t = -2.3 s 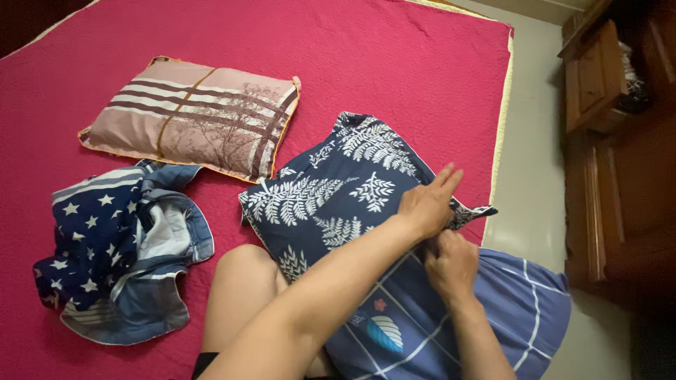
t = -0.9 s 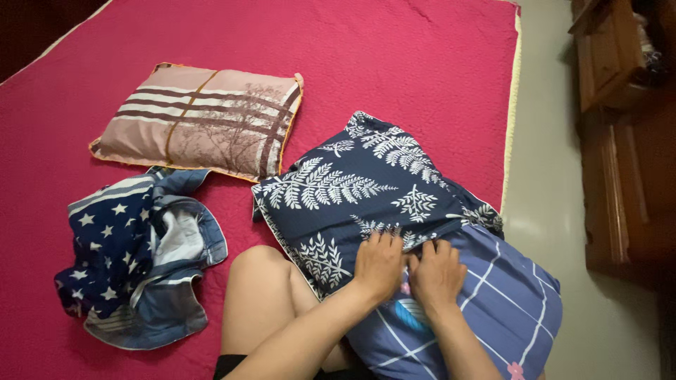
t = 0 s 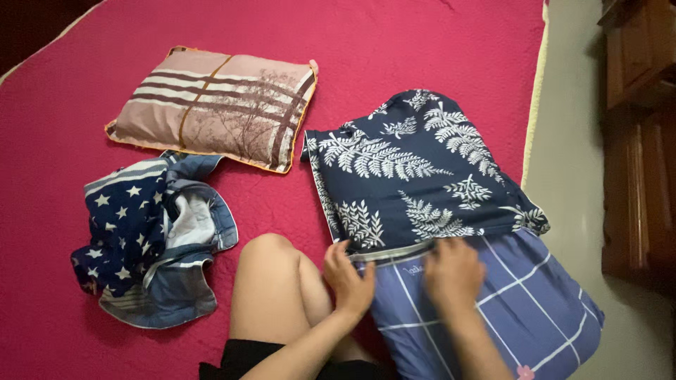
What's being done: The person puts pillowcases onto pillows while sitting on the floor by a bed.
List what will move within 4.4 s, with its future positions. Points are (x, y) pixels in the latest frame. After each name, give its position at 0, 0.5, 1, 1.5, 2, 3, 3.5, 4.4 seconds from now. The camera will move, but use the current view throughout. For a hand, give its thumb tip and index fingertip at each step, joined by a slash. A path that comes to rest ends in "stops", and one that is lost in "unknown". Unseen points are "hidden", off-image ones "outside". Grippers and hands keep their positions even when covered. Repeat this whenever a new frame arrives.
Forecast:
navy fern-print pillowcase: (412, 177) (410, 174) (413, 169) (371, 172) (371, 171) (359, 175) (369, 182) (369, 176)
blue checked pillow: (491, 306) (483, 301) (479, 302) (467, 294) (466, 288) (448, 299) (443, 299) (396, 270)
left hand: (369, 262)/(344, 242) (361, 247)/(352, 233) (397, 239)/(396, 248) (347, 289)/(346, 285) (363, 251)/(359, 240) (408, 233)/(401, 217) (438, 238)/(435, 233) (503, 277)/(500, 272)
right hand: (427, 256)/(436, 240) (394, 262)/(387, 235) (420, 244)/(412, 211) (367, 258)/(367, 256) (377, 261)/(377, 240) (454, 226)/(463, 213) (459, 237)/(476, 230) (418, 251)/(433, 239)

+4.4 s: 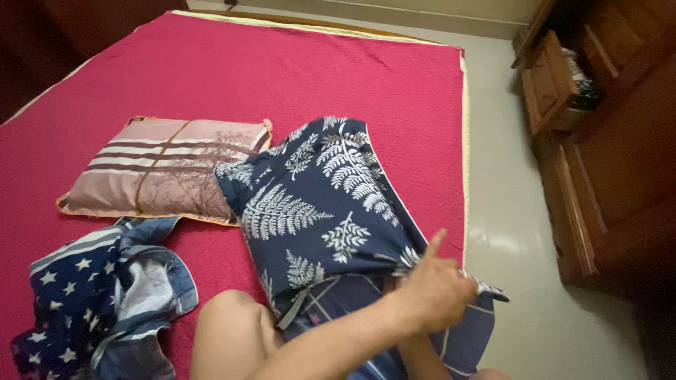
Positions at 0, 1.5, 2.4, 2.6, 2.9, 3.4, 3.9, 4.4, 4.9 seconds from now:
navy fern-print pillowcase: (322, 216) (356, 225) (375, 211) (375, 212) (362, 201) (375, 209) (363, 204) (347, 217) (348, 219)
blue checked pillow: (364, 306) (441, 311) (401, 319) (402, 321) (422, 309) (421, 328) (392, 319) (397, 334) (394, 347)
left hand: (457, 302)/(455, 297) (380, 325)/(372, 317) (322, 291)/(327, 279) (323, 285)/(328, 284) (335, 289)/(341, 309) (319, 311)/(314, 301) (352, 268)/(353, 262) (364, 303)/(366, 295) (457, 265)/(458, 253)
right hand: (383, 285)/(397, 270) (341, 307)/(353, 283) (320, 330)/(331, 281) (340, 308)/(341, 274) (366, 267)/(360, 252) (327, 310)/(327, 299) (399, 290)/(419, 270) (432, 280)/(447, 268) (422, 277)/(428, 261)

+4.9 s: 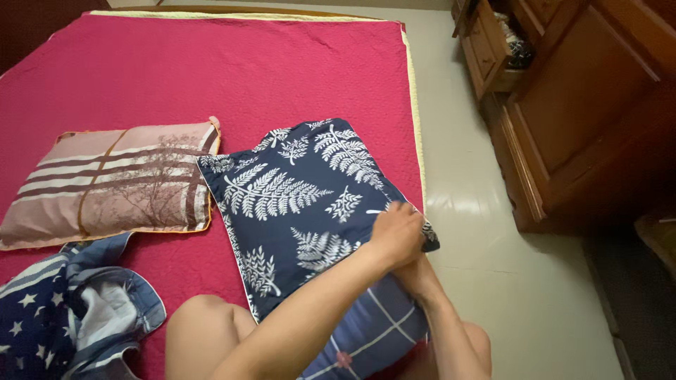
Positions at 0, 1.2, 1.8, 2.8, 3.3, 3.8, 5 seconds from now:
navy fern-print pillowcase: (306, 211) (309, 215) (319, 213) (321, 199) (305, 207) (304, 209) (319, 208)
blue checked pillow: (370, 327) (359, 317) (389, 309) (360, 302) (381, 273) (381, 282) (366, 294)
left hand: (418, 238)/(417, 226) (334, 285)/(334, 257) (308, 295)/(310, 288) (295, 284)/(301, 284) (302, 301)/(303, 297) (333, 295)/(320, 267) (429, 231)/(433, 213)
right hand: (387, 255)/(392, 238) (388, 268)/(412, 249) (311, 319)/(321, 284) (301, 325)/(316, 268) (308, 261)/(313, 248) (346, 260)/(350, 248) (389, 255)/(388, 246)

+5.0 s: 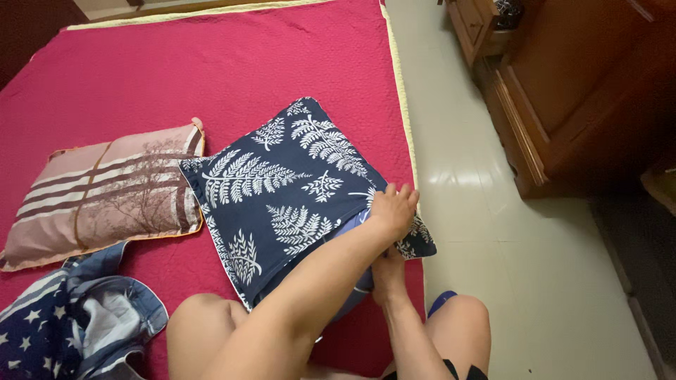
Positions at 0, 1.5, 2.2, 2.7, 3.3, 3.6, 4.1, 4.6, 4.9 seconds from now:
navy fern-print pillowcase: (294, 201) (304, 214) (305, 233) (310, 235) (316, 228) (316, 228) (307, 230) (304, 234) (294, 235)
blue checked pillow: (343, 285) (326, 277) (302, 297) (302, 297) (302, 297) (302, 297) (302, 297) (317, 299) (329, 286)
left hand: (410, 213)/(414, 195) (306, 271)/(312, 264) (267, 356)/(250, 338) (255, 316)/(236, 310) (248, 309)/(241, 311) (251, 328)/(249, 334) (243, 316)/(232, 312) (250, 324)/(251, 323) (300, 286)/(292, 275)
right hand: (369, 242)/(368, 233) (333, 327)/(343, 318) (309, 345)/(315, 336) (281, 322)/(280, 308) (256, 352)/(262, 344) (257, 352)/(256, 347) (258, 336)/(259, 329) (307, 303)/(314, 272) (356, 262)/(358, 254)

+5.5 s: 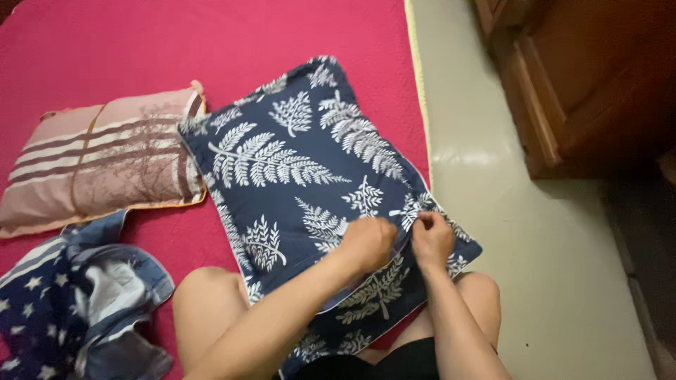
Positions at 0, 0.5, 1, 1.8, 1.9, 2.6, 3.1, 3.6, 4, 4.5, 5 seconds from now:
navy fern-print pillowcase: (317, 206) (327, 210) (323, 212) (325, 225) (326, 224) (343, 167) (324, 212) (335, 207) (345, 142) (330, 101) (332, 93)
blue checked pillow: (364, 280) (348, 277) (381, 286) (378, 283) (382, 280) hidden hidden hidden hidden hidden hidden
left hand: (385, 240)/(386, 237) (329, 255)/(329, 237) (321, 312)/(322, 309) (304, 296)/(301, 292) (303, 299)/(297, 290) (283, 264)/(245, 224) (338, 275)/(320, 240) (286, 242)/(245, 250) (311, 160)/(300, 150) (323, 157)/(316, 144) (300, 161)/(293, 165)
right hand: (420, 219)/(422, 216) (349, 262)/(343, 234) (348, 288)/(344, 278) (313, 307)/(304, 274) (315, 326)/(315, 278) (349, 204)/(343, 187) (404, 240)/(403, 227) (326, 264)/(324, 256) (362, 183)/(364, 175) (321, 154)/(352, 125) (317, 151)/(329, 121)

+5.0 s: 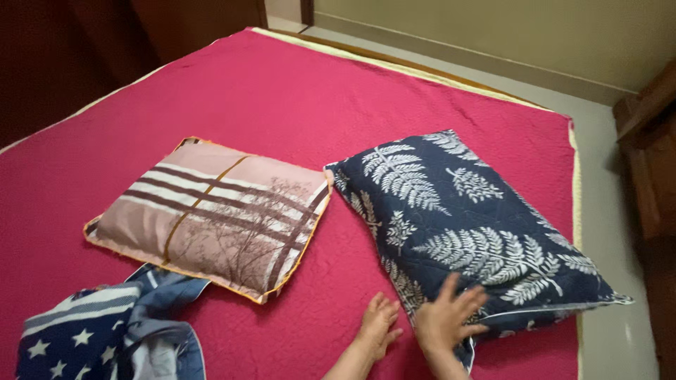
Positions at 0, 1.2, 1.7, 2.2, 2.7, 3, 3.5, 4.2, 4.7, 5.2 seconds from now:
pink striped pillow: (213, 217) (253, 241) (246, 323) outside outside outside outside outside outside outside
left hand: (397, 303)/(381, 294) (268, 304)/(273, 298) outside outside outside outside outside outside outside outside
right hand: (425, 305)/(457, 277) (289, 376)/(314, 348) outside outside outside outside outside outside outside outside

